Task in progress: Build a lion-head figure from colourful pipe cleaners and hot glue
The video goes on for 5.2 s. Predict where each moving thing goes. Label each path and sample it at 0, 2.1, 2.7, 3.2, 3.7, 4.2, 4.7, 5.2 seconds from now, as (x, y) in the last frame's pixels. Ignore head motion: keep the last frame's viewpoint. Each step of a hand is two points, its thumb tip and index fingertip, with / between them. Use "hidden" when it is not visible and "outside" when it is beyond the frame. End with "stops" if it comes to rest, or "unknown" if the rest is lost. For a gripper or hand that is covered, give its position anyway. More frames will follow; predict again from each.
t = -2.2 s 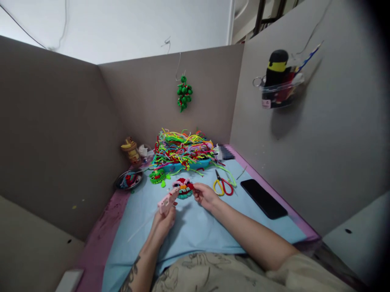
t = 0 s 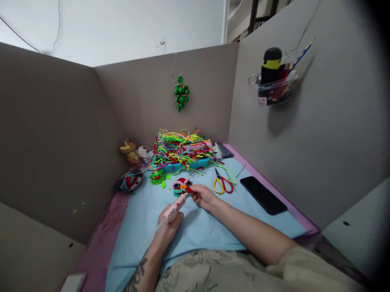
pink hot glue gun: (173, 210) hidden (113, 225) stops
right hand: (189, 188)/(189, 189) (194, 184)/(196, 187) (194, 184)/(193, 184) (195, 182)/(195, 184) (193, 181)/(191, 182) (190, 184)/(188, 185) (190, 183)/(187, 183) (191, 182)/(187, 179)

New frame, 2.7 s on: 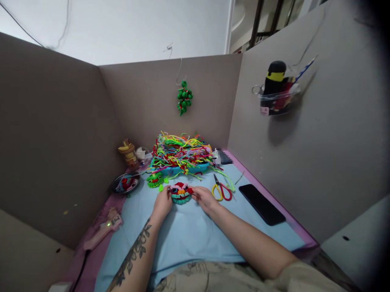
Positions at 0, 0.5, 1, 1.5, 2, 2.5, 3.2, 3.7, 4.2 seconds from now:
left hand: (171, 192)/(172, 186) (176, 193)/(171, 184) stops
right hand: (192, 189)/(192, 189) (194, 187)/(194, 189) (192, 186)/(190, 187) (189, 189)/(187, 190) (189, 188)/(185, 188) (190, 187)/(186, 184) (188, 187)/(185, 188) stops

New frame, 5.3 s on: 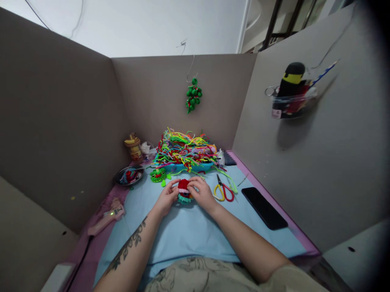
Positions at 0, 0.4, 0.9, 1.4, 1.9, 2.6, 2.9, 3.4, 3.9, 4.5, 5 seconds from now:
pipe-cleaner lion head: (185, 191) (185, 191) (178, 186) (179, 187) (181, 187) (179, 190) stops
left hand: (182, 189)/(181, 180) (181, 189)/(181, 180) (172, 184)/(170, 177) (171, 185)/(171, 177) (174, 187)/(174, 177) (170, 187)/(167, 180) (167, 188)/(167, 180) (170, 190)/(172, 181) stops
right hand: (189, 186)/(186, 188) (189, 187)/(186, 187) (196, 181)/(196, 177) (191, 189)/(192, 179) (191, 191)/(191, 181) (188, 192)/(189, 186) (190, 192)/(189, 188) (190, 193)/(189, 190) (189, 193)/(188, 191) (189, 194)/(188, 191) (197, 192)/(192, 188)

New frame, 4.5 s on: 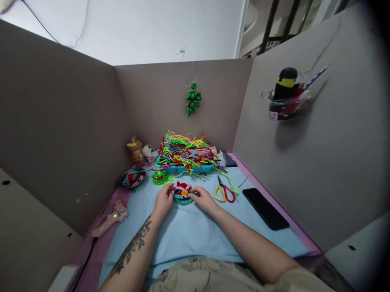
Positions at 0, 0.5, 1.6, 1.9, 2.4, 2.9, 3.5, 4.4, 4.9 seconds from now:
left hand: (171, 192)/(175, 184) (170, 190)/(173, 184) (173, 192)/(174, 185) (177, 194)/(174, 182) (180, 197)/(173, 182) unknown
right hand: (191, 195)/(190, 193) (198, 194)/(194, 189) (197, 198)/(192, 180) (197, 198)/(192, 181) (196, 199)/(191, 181) (196, 198)/(193, 178) (196, 198)/(194, 179) (196, 198)/(192, 181) (196, 198)/(192, 181)

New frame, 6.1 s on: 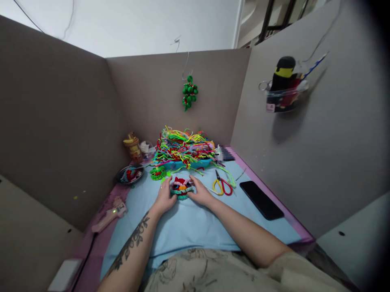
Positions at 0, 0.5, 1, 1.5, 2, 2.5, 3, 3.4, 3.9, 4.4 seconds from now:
left hand: (175, 195)/(173, 177) (175, 197)/(172, 178) (173, 195)/(170, 177) (170, 192)/(170, 177) (167, 189)/(166, 177) (167, 188)/(168, 179) (169, 187)/(169, 180) (169, 187)/(170, 180) (169, 187)/(171, 182) (175, 155)/(175, 145)
right hand: (189, 193)/(189, 176) (188, 195)/(189, 177) (188, 192)/(188, 177) (188, 192)/(189, 176) (209, 166)/(208, 165) (174, 159)/(170, 157) (184, 147)/(182, 147) (189, 126)/(189, 128) (186, 139)/(186, 141) (174, 148)/(172, 149)

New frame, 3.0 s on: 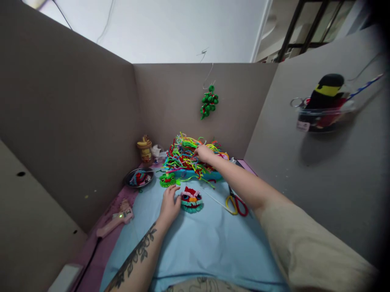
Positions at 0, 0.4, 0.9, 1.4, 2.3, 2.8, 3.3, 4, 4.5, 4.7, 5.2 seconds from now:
red pipe cleaner: hidden hidden hidden (189, 154) (165, 139) (114, 141) (154, 145) (158, 158) (208, 191) (211, 180) (192, 195)
left hand: (179, 196)/(180, 189) (179, 196)/(181, 189) (180, 196)/(182, 191) (190, 163)/(191, 152) (145, 126)/(148, 128) (101, 139)/(107, 136) (147, 148)/(150, 148) (151, 160)/(155, 160) (202, 207)/(204, 209) (205, 196)/(208, 190) (189, 189)/(191, 192)
right hand: (198, 155)/(196, 155) (205, 134)/(205, 136) (201, 147)/(200, 149) (190, 155)/(188, 157) (193, 159)/(191, 153) (185, 163)/(186, 154) (188, 163)/(187, 159) (191, 167)/(188, 157) (211, 168)/(200, 169) (211, 181)/(206, 184) (195, 206)/(193, 201)

